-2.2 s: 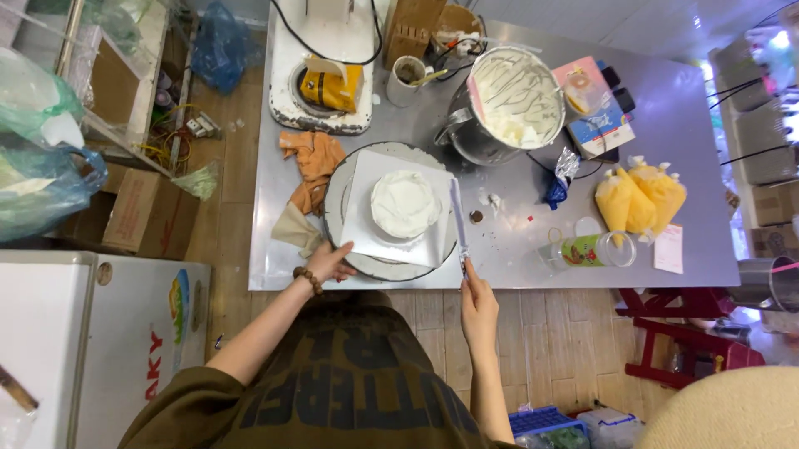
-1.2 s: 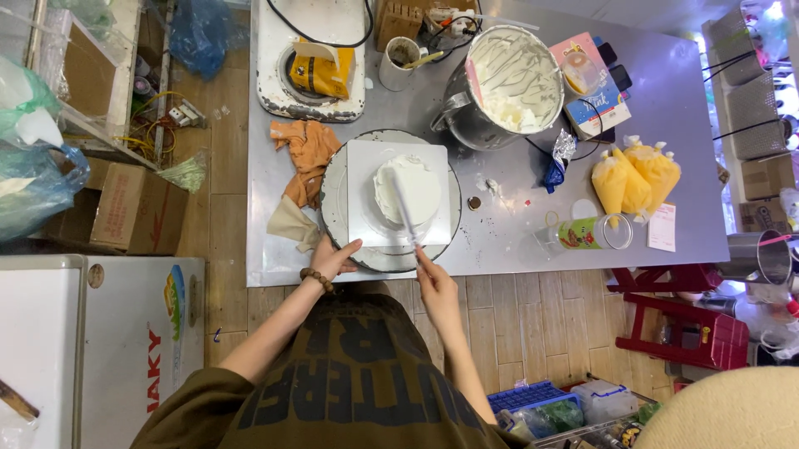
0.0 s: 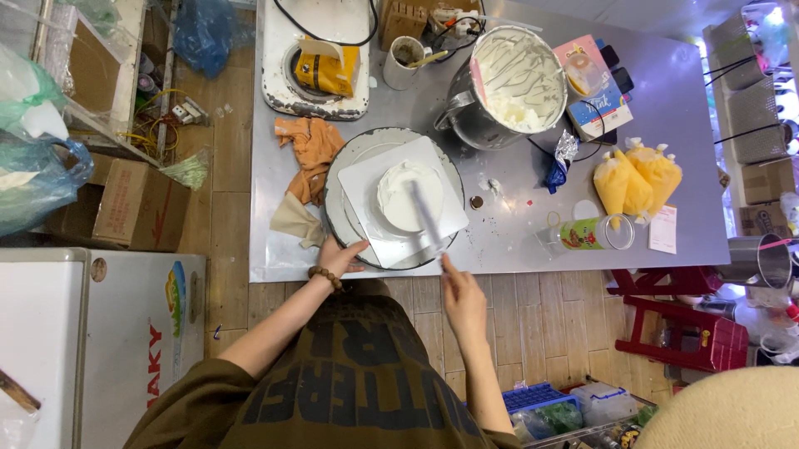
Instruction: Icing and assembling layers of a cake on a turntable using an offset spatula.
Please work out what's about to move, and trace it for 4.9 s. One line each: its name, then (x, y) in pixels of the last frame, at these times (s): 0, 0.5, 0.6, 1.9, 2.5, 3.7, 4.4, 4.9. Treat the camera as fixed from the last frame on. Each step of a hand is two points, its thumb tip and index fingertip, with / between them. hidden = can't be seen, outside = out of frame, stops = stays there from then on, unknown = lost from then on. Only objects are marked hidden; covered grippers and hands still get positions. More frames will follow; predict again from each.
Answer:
white frosted cake on square board: (409, 197) (404, 197) (398, 198) (400, 174) (403, 179) (403, 176) (407, 178) (406, 190)
offset spatula with pink handle: (434, 234) (449, 213) (423, 228) (444, 188) (506, 175) (401, 162) (406, 170) (411, 186)
left hand: (368, 243)/(347, 233) (351, 228)/(331, 222) (342, 219)/(326, 217) (365, 234)/(325, 209) (363, 232)/(325, 203) (370, 237)/(333, 211) (354, 216)/(321, 186) (386, 281)/(388, 255)
right hand: (444, 278)/(442, 258) (460, 254)/(458, 238) (441, 267)/(436, 251) (464, 226)/(457, 209) (507, 202)/(506, 186) (404, 156)/(413, 161) (416, 169)/(417, 173) (420, 182)/(421, 191)

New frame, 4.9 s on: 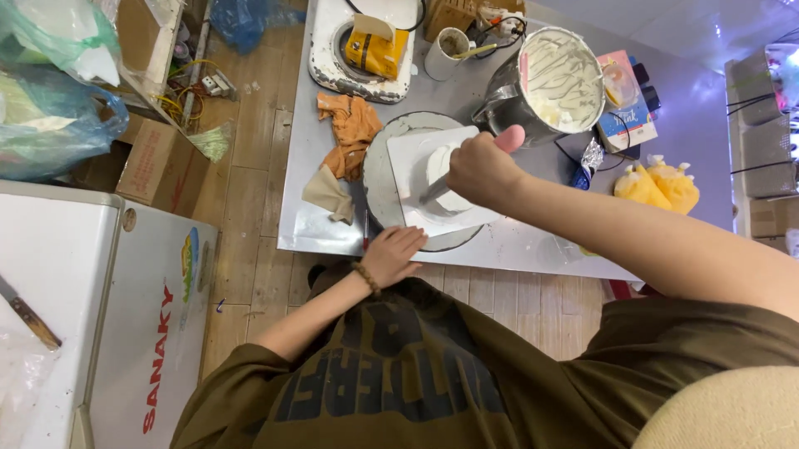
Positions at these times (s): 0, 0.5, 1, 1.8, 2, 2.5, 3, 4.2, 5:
white frosted cake on square board: (452, 177) (452, 188) (432, 182) (437, 162) (446, 164) (450, 178) (451, 188) (428, 180) (434, 171)
offset spatula with pink handle: (469, 167) (483, 203) (549, 193) (549, 213) (516, 209) (493, 199) (496, 207) (475, 207) (482, 173)
left hand: (421, 263)/(427, 238) (403, 221)/(395, 190) (373, 175)/(357, 153) (359, 154)/(349, 157) (390, 190)/(358, 181) (385, 197)/(372, 194) (366, 173)/(357, 174) (369, 205)/(352, 188) (377, 208)/(354, 191)
right hand: (480, 164)/(479, 173) (492, 198)/(490, 211) (555, 195)/(543, 190) (540, 249)/(554, 228) (518, 249)/(528, 226) (494, 239)/(495, 220) (503, 245)/(501, 228) (486, 246)/(482, 229) (492, 214)/(490, 197)

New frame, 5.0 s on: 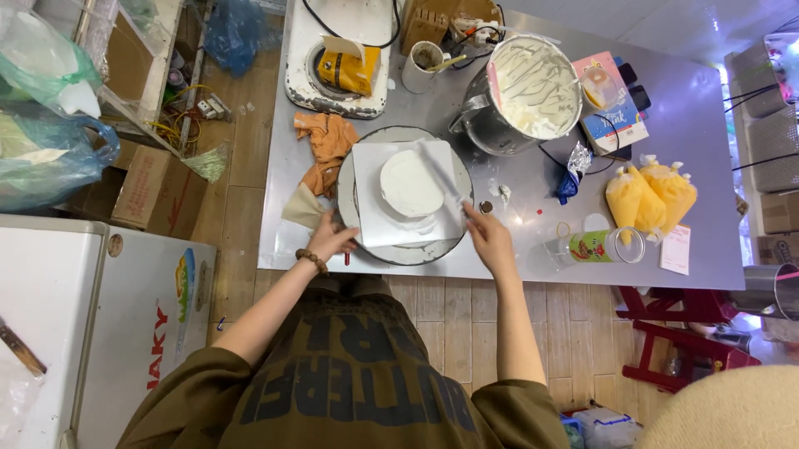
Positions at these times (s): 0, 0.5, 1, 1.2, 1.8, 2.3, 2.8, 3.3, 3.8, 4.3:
round metal cake turntable: (404, 196) (403, 193) (400, 198) (400, 199) (393, 200) (376, 197) (378, 190) (380, 194) (380, 196) (384, 201)
white frosted cake on square board: (412, 185) (412, 184) (412, 188) (410, 188) (402, 189) (381, 186) (378, 179) (384, 178) (389, 188) (385, 191)
offset spatula with pink handle: (452, 188) (450, 188) (546, 122) (532, 166) (426, 255) stops
clear plastic icing scraper sheet: hidden hidden hidden hidden hidden (519, 212) (476, 178) (415, 176) (417, 181) (414, 183)
left hand: (354, 227)/(333, 210) (325, 189)/(325, 193) (347, 217)/(333, 202) (348, 225)/(338, 214) (351, 240)/(340, 231) (351, 255)/(339, 244) (387, 262)/(381, 261) (340, 245)/(345, 242) (272, 244)/(309, 214) (265, 254)/(302, 217)
right hand: (467, 228)/(464, 211) (468, 221)/(463, 205) (529, 164)/(538, 142) (520, 201)/(527, 179) (483, 230)/(484, 219) (513, 194)/(528, 204) (482, 185)/(486, 175) (426, 179)/(432, 169) (431, 180)/(434, 171) (427, 176)/(430, 168)

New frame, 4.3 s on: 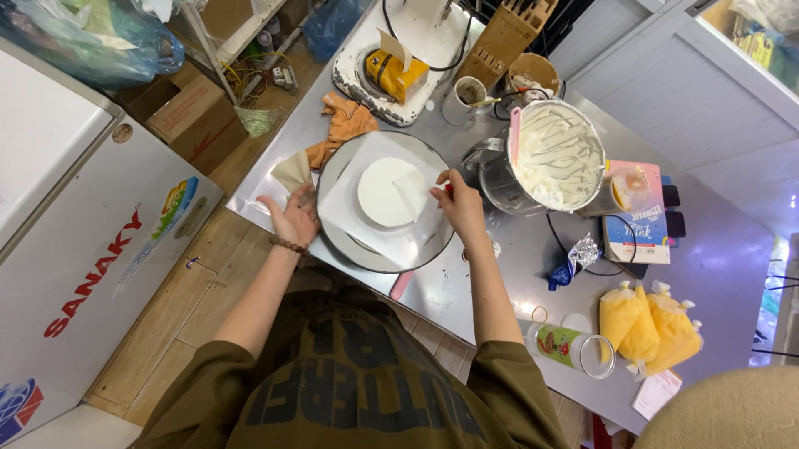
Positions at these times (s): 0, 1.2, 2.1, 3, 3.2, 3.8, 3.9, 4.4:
white frosted cake on square board: (392, 192) (397, 194) (393, 184) (381, 199) (373, 188) (395, 197) (399, 199) (410, 198)
clear plastic icing scraper sheet: (417, 192) (462, 154) (433, 221) (436, 242) (448, 220) (440, 227) (440, 228) (443, 236)
left hand: (259, 193)/(310, 182) (272, 202)/(327, 213) (297, 213)/(349, 224) (341, 229)/(352, 252) (312, 225)/(325, 226) (359, 236)/(348, 236) (368, 264)/(366, 256) (350, 256)/(360, 256)
right hand: (431, 191)/(438, 185) (466, 165)/(470, 158) (429, 243)/(431, 230) (439, 268)/(442, 259) (449, 247)/(454, 233) (435, 254)/(432, 240) (435, 258)/(432, 243) (437, 266)/(436, 252)

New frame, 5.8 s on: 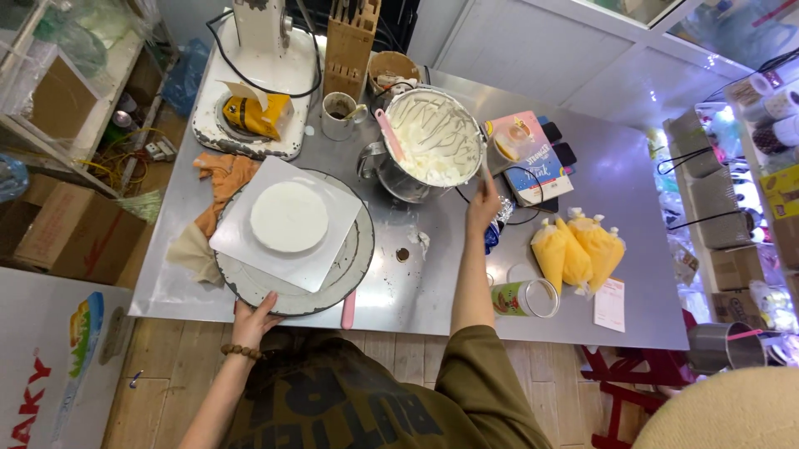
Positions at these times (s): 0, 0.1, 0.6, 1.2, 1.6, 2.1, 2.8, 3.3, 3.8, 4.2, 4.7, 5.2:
white frosted cake on square board: (288, 217) (288, 217) (288, 217) (298, 209) (314, 213) (304, 214) (294, 237) (316, 229) (311, 214) (318, 228) (310, 213) (288, 217)
clear plastic icing scraper sheet: (484, 155) (482, 159) (517, 149) (479, 223) (406, 212) (349, 232) (342, 268) (354, 264) (387, 252) (378, 219) (355, 234) (337, 245)
left hand: (273, 293)/(254, 287) (271, 293)/(251, 287) (266, 289)/(248, 282) (206, 246)/(201, 249) (259, 269)/(243, 270) (272, 314)/(264, 306) (192, 299)/(262, 291) (210, 299)/(268, 285) (257, 281)/(251, 278) (259, 279)/(240, 271) (304, 321)/(294, 309) (219, 291)/(248, 286)
right hand: (482, 181)/(486, 169) (485, 190)/(485, 178) (513, 171)/(513, 170) (493, 221)/(489, 230) (414, 242)/(415, 224) (359, 258)/(354, 247) (344, 294)/(341, 287) (352, 291)/(350, 285) (377, 269)/(381, 262) (379, 240)/(378, 231) (358, 256)/(354, 248) (337, 269)/(335, 260)

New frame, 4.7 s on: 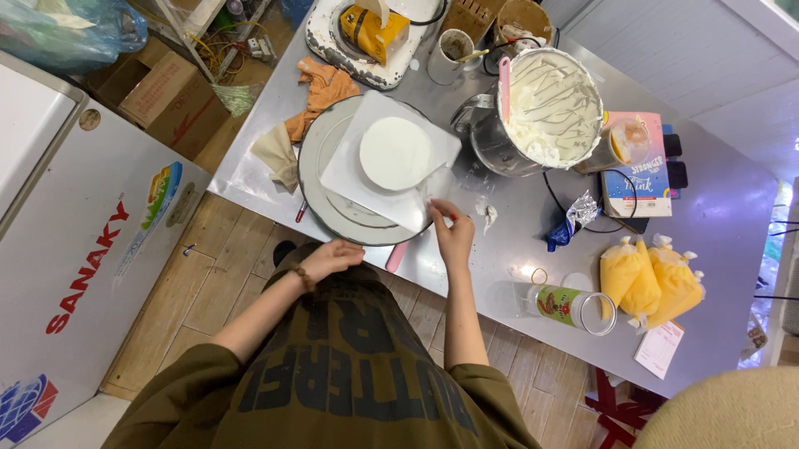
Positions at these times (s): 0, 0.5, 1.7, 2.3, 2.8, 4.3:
round metal cake turntable: (373, 171) (377, 172) (394, 177) (385, 182) (382, 179) (371, 174)
white frosted cake on square board: (396, 153) (373, 149) (393, 177) (392, 195) (395, 194) (390, 160)
clear plastic icing scraper sheet: (436, 188) (415, 193) (412, 182) (391, 185) (374, 176) (396, 161)
left hand: (358, 254)/(350, 239) (292, 198)/(316, 203) (283, 187)/(313, 190) (294, 164)/(317, 174) (295, 155)/(313, 176) (292, 157)/(303, 162)
right hand: (431, 210)/(430, 201) (407, 216)/(407, 207) (423, 172)/(429, 159) (396, 181)/(411, 166) (380, 167)/(397, 153) (402, 160)/(423, 149)

